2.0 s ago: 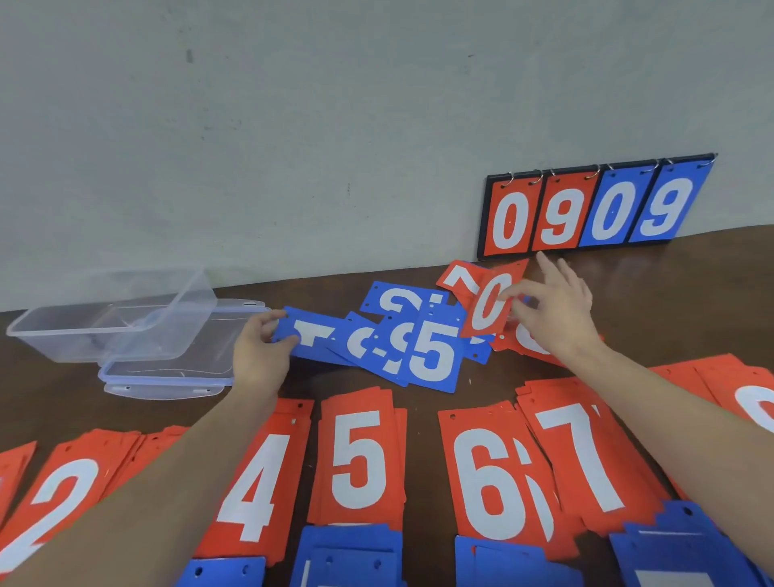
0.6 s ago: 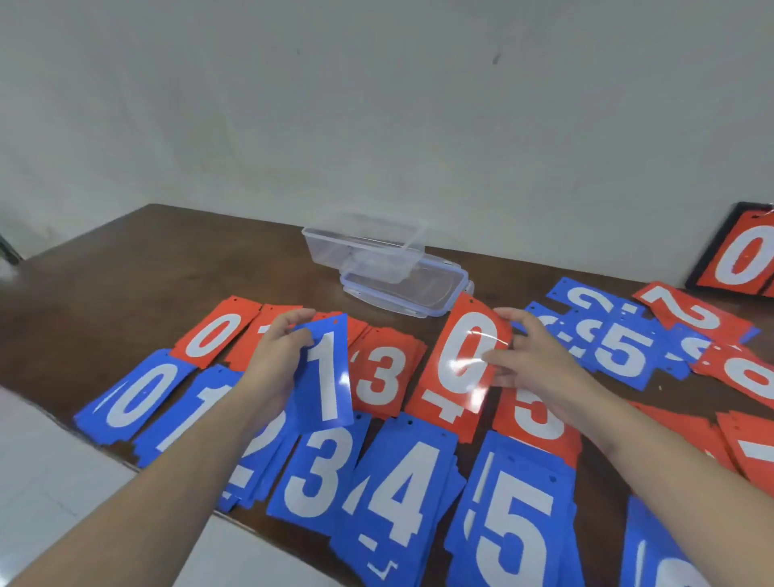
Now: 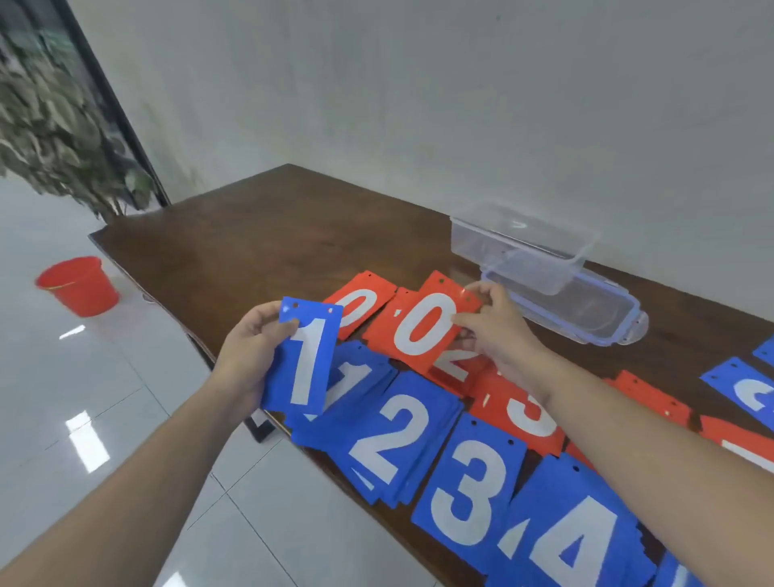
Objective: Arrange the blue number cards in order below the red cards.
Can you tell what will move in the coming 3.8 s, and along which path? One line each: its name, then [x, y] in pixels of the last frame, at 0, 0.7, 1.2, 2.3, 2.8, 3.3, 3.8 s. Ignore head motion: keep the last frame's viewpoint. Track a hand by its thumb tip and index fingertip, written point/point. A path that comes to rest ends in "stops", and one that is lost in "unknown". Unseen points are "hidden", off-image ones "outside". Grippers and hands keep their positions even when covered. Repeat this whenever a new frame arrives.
blue number 1 card: [302, 357] [331, 350] [406, 334] [406, 329] [399, 306] [329, 385] [327, 379]
red number 0 card: [427, 322] [353, 303] stops
left hand: [297, 324]/[297, 313] [315, 314]/[314, 298] [406, 298]/[409, 272] [429, 328]/[399, 300] [417, 298]/[398, 276] [343, 381]/[335, 341] [526, 355]/[525, 334]
right hand: [452, 321]/[462, 296] [398, 272]/[408, 256] [557, 300]/[557, 285] [629, 352]/[627, 336] [590, 341]/[584, 332] [519, 336]/[513, 329] [715, 389]/[714, 378]

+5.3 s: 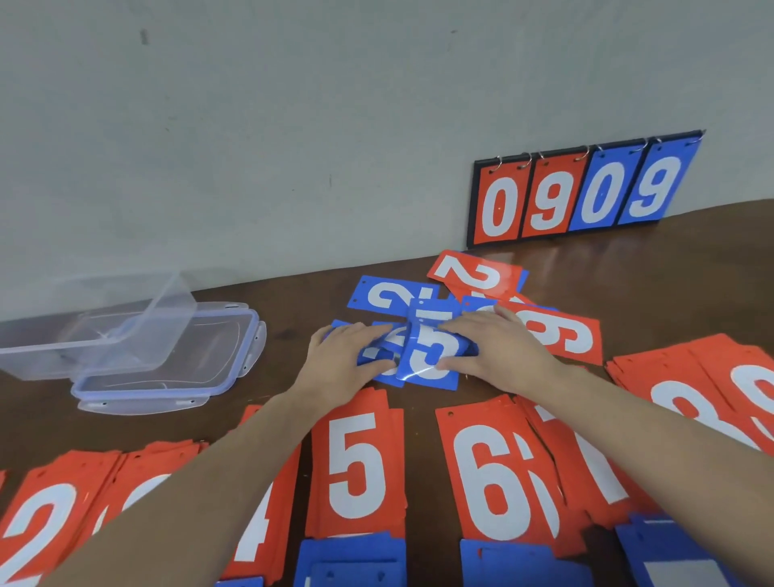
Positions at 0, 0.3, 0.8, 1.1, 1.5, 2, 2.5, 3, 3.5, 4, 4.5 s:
blue number 2 card: [363, 343] [378, 335] [311, 353] [191, 428] outside outside outside outside outside outside outside
blue number 5 card: [431, 353] [447, 332] [428, 346] [369, 382] [260, 458] outside [147, 573] outside outside stops
left hand: [389, 353]/[387, 319] [355, 331]/[371, 307] [264, 379]/[291, 329] [154, 431]/[147, 396] outside outside outside outside/[105, 579] outside outside [279, 420]/[286, 396]
right hand: [437, 360]/[438, 323] [457, 348]/[457, 310] [433, 371]/[425, 309] [366, 384]/[358, 342] [244, 481]/[260, 366] [69, 576]/[75, 534] [113, 545]/[105, 526] [331, 573]/[338, 554] [226, 566]/[220, 524] [228, 520]/[216, 493] [447, 415]/[440, 391]

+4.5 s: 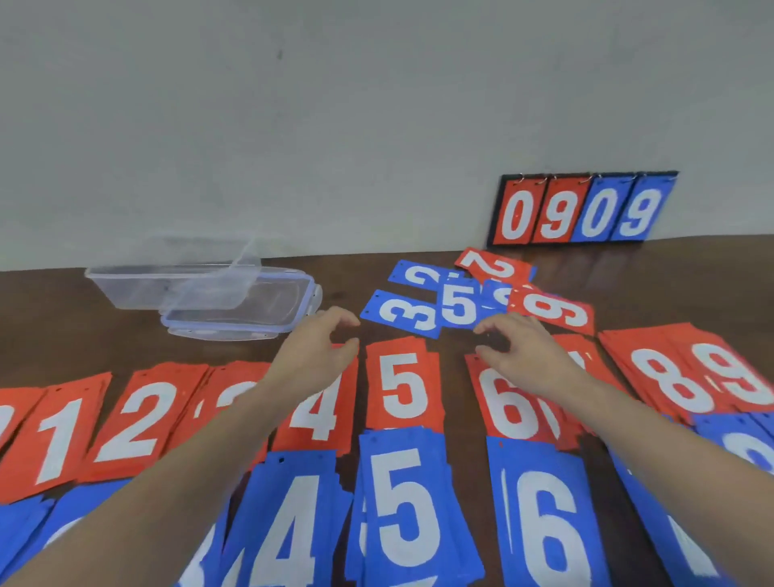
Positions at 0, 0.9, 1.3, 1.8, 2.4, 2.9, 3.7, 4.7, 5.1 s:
blue number 3 card: [404, 313] [405, 314] [407, 306] [375, 296] [259, 410] [33, 571] [178, 586] stops
blue number 5 card: [458, 304] [458, 307] [456, 302] [458, 284] [384, 349] [287, 415] [272, 422] [404, 483] [404, 483]
left hand: [353, 340]/[359, 323] [408, 312]/[380, 276] [400, 308]/[392, 267] [358, 289]/[346, 258] [237, 385]/[238, 339] [24, 509]/[13, 452] [162, 503]/[157, 465] [349, 385]/[360, 373] [390, 342]/[397, 328]
right hand: [479, 350]/[474, 334] [453, 309]/[463, 271] [452, 302]/[454, 275] [464, 295]/[473, 242] [391, 329]/[382, 331] [282, 410]/[280, 348] [271, 387]/[281, 370] [433, 419]/[434, 396] [494, 347]/[492, 337]

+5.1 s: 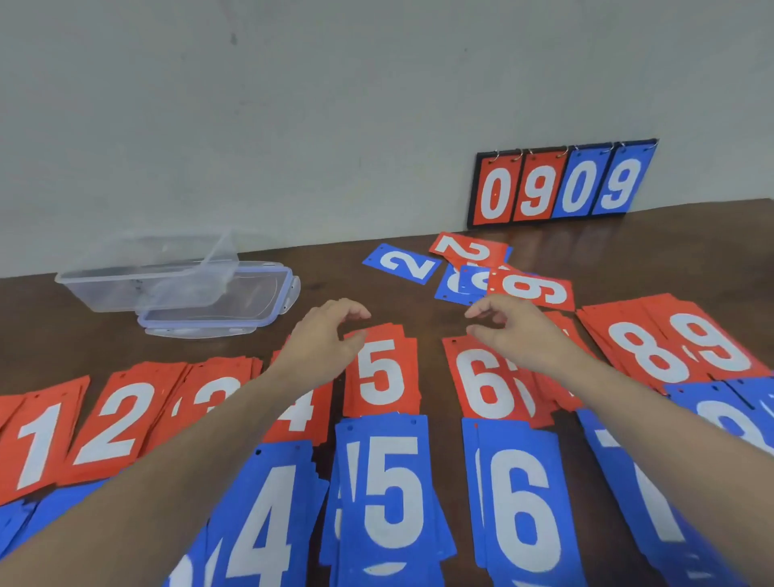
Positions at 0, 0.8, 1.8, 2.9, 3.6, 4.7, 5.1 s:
blue number 2 card: [403, 263] [412, 264] [406, 256] [511, 316] [585, 316] [236, 385] [14, 502]
red number 9 card: [533, 289] [526, 282] [519, 261] [662, 348] [734, 325] hidden hidden
left hand: [363, 330]/[370, 315] [421, 260]/[394, 244] [410, 268]/[398, 234] [509, 304]/[512, 269] [582, 306]/[565, 247] [222, 377]/[205, 318] outside/[0, 419]
right hand: [467, 329]/[466, 319] [523, 296]/[528, 261] [520, 246]/[520, 247] [661, 345]/[671, 317] [743, 309]/[745, 291] [375, 330]/[365, 314] [230, 366]/[219, 353]

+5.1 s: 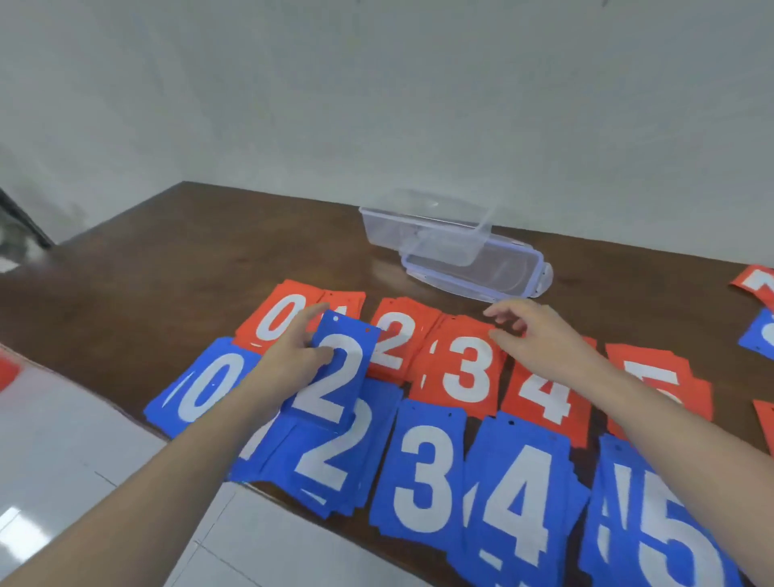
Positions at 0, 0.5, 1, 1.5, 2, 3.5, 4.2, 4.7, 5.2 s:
blue number 2 card: [330, 372] [324, 436] stops
blue number 8 card: outside outside outside outside [691, 318] [620, 359] [658, 394] outside outside
left hand: [328, 353]/[336, 308] [349, 376]/[350, 342] [609, 339]/[624, 326] outside [722, 342]/[696, 309] [611, 334]/[609, 336] [625, 400]/[616, 392] outside outside
right hand: [492, 333]/[483, 317] [483, 330]/[475, 315] outside outside outside outside outside outside outside

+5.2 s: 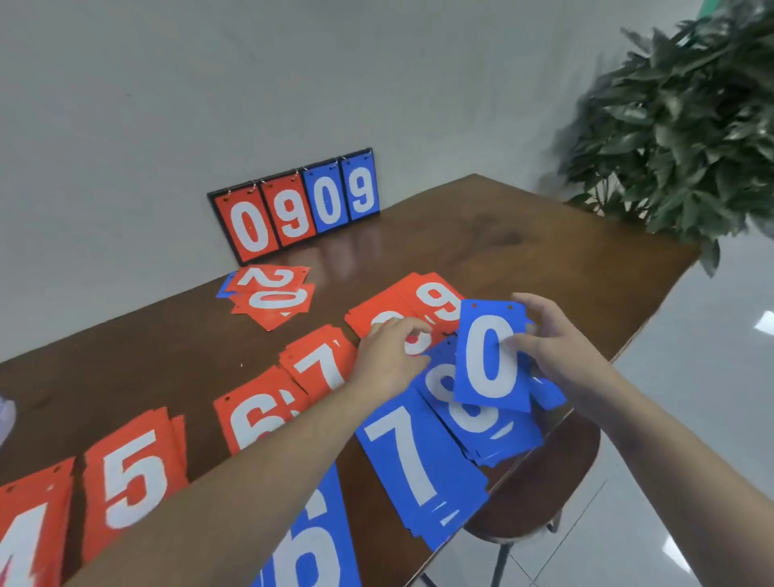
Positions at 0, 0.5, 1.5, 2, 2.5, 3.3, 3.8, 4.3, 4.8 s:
blue number 0 card: [492, 355] [164, 453] hidden hidden hidden hidden hidden hidden hidden
red number 2 card: [267, 278] [267, 278] [267, 278] [267, 278] [267, 278] [271, 286] [235, 309] [239, 307] [186, 311]
red number 0 card: [275, 300] [275, 300] [275, 300] [275, 300] [275, 300] [291, 320] [307, 297] [294, 300] [280, 283]
left hand: [424, 356]/[429, 331] [40, 488]/[39, 467] unknown
right hand: [505, 340]/[508, 298] [209, 410]/[211, 376] unknown

